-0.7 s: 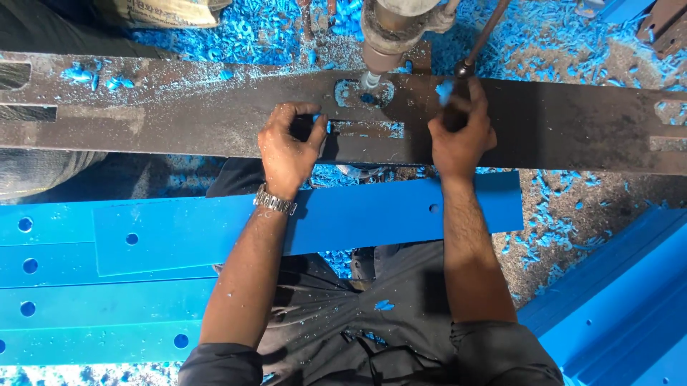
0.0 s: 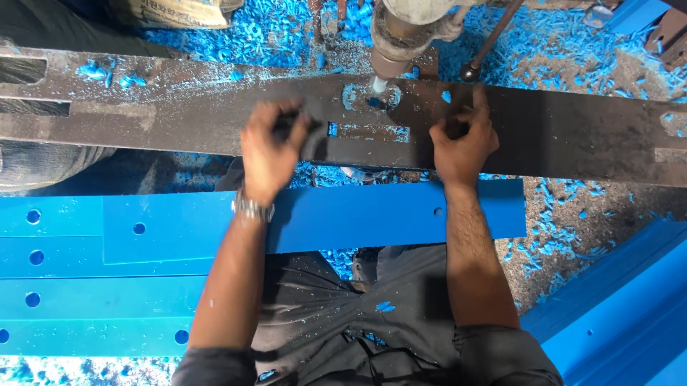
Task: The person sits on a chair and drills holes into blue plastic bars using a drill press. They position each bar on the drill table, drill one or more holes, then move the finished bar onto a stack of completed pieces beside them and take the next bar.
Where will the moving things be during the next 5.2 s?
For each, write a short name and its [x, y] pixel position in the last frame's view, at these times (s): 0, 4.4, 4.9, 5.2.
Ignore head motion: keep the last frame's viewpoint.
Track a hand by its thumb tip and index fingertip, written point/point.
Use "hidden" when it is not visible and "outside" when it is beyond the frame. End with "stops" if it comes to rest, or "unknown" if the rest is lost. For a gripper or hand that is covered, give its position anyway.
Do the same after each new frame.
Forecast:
long blue plastic bar: [316, 219] [295, 173] stops
metal drill press feed handle: [494, 36] hidden outside [582, 1]
left hand: [308, 123]/[299, 109] [378, 148]/[334, 78] [382, 142]/[334, 88] [380, 142]/[332, 88]

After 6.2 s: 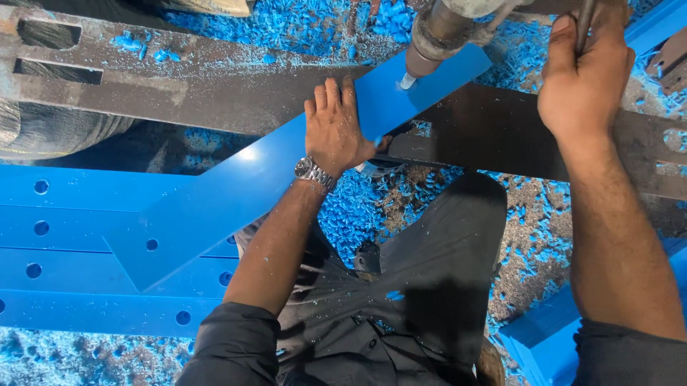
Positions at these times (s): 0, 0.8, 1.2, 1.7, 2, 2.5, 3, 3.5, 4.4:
long blue plastic bar: [299, 161] [300, 159] [297, 163] [301, 157] [298, 146] [289, 139] [288, 130] [285, 124] [284, 122]
metal drill press feed handle: [585, 24] [585, 26] [586, 23] [589, 25] [589, 21] [577, 27] [575, 31] stops
left hand: [386, 142]/[344, 79] [385, 145]/[346, 78] [385, 144]/[343, 75] [373, 151]/[338, 81] [365, 149]/[320, 84] [357, 150]/[316, 82] [348, 150]/[315, 81] stops
right hand: [569, 37]/[573, 25] [566, 35]/[575, 20] [561, 27]/[574, 9] [564, 25]/[570, 17] [565, 15]/[577, 4] [555, 33]/[574, 5] [552, 36]/[562, 17] [553, 34]/[535, 65] [553, 26]/[532, 59]

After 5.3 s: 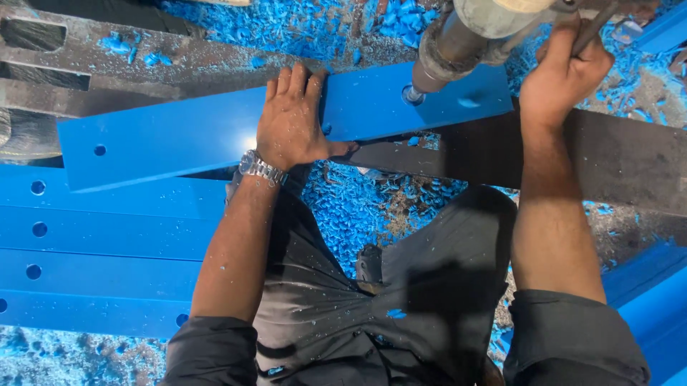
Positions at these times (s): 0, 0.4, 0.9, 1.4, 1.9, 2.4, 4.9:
long blue plastic bar: [288, 122] [289, 121] [287, 125] [291, 121] [287, 126] [288, 120] [269, 203]
metal drill press feed handle: [594, 28] [584, 33] [574, 37] [571, 34] [571, 35] [571, 37] [546, 108]
left hand: [351, 151]/[319, 72] [348, 154]/[319, 74] [348, 156]/[319, 73] [350, 152]/[324, 73] [350, 155]/[320, 78] [347, 155]/[323, 74] [330, 224]/[302, 150]
right hand: [572, 19]/[546, 52] [572, 20]/[546, 47] [570, 22]/[549, 48] [566, 19]/[550, 31] [563, 23]/[558, 14] [597, 42]/[614, 12] unknown

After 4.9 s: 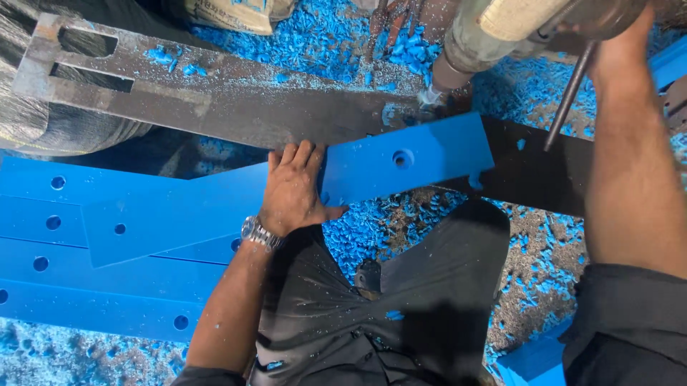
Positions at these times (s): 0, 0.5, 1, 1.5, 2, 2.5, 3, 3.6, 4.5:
long blue plastic bar: [288, 191] [324, 251] [361, 271] [356, 269] [374, 258] [555, 165] [457, 241] [290, 208] [280, 205]
left hand: [342, 214]/[321, 145] [372, 292]/[372, 218] [403, 324]/[415, 300] [334, 247]/[344, 219] [332, 303]/[329, 288] [428, 310]/[400, 242] [371, 270]/[418, 233] [272, 266]/[284, 203] [327, 213]/[325, 159]

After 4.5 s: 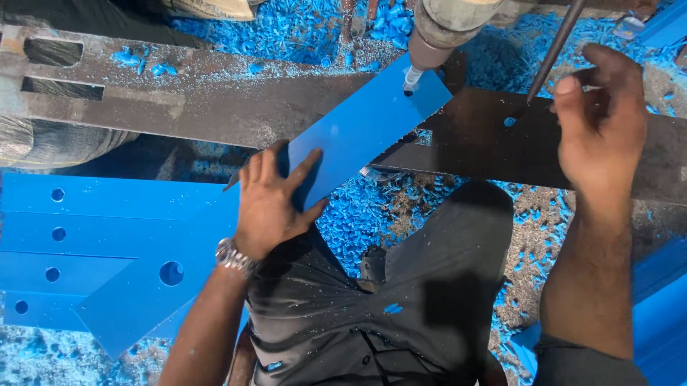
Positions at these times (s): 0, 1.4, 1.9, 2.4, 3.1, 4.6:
long blue plastic bar: [274, 202] [273, 201] [272, 204] [270, 203] [272, 205] [255, 191]
metal drill press feed handle: [556, 48] hidden hidden hidden [620, 21] [598, 30]
left hand: [324, 206]/[317, 150] [388, 162]/[378, 90] [387, 162]/[376, 90] [388, 161]/[377, 90] [391, 157]/[380, 86] [386, 156]/[340, 96]

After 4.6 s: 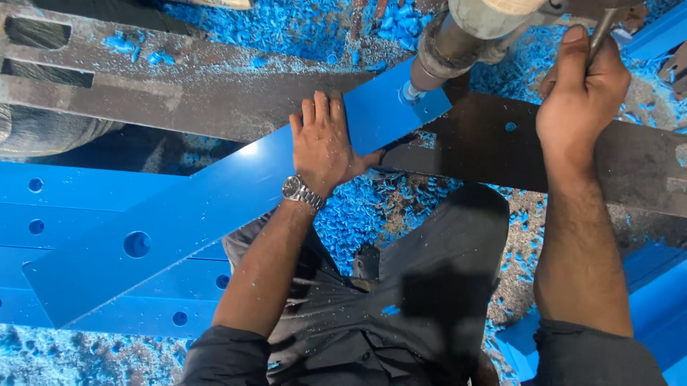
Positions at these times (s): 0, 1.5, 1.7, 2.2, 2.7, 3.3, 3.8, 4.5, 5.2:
metal drill press feed handle: [600, 34] [599, 36] [598, 35] [598, 31] [600, 44] [593, 47] [590, 46] [590, 37] [574, 49]
left hand: [381, 157]/[334, 95] [378, 164]/[335, 97] [380, 160]/[333, 95] [379, 160]/[333, 95] [379, 164]/[334, 98] [377, 166]/[334, 97] [378, 163]/[334, 97] [376, 166]/[335, 97] [373, 171]/[334, 99]
right hand: [576, 41]/[558, 63] [576, 36]/[555, 60] [573, 37]/[553, 56] [576, 34]/[554, 59] [580, 38]/[559, 61] [575, 36]/[553, 62] [560, 44]/[544, 75] [559, 41]/[539, 74] [563, 34]/[536, 63]

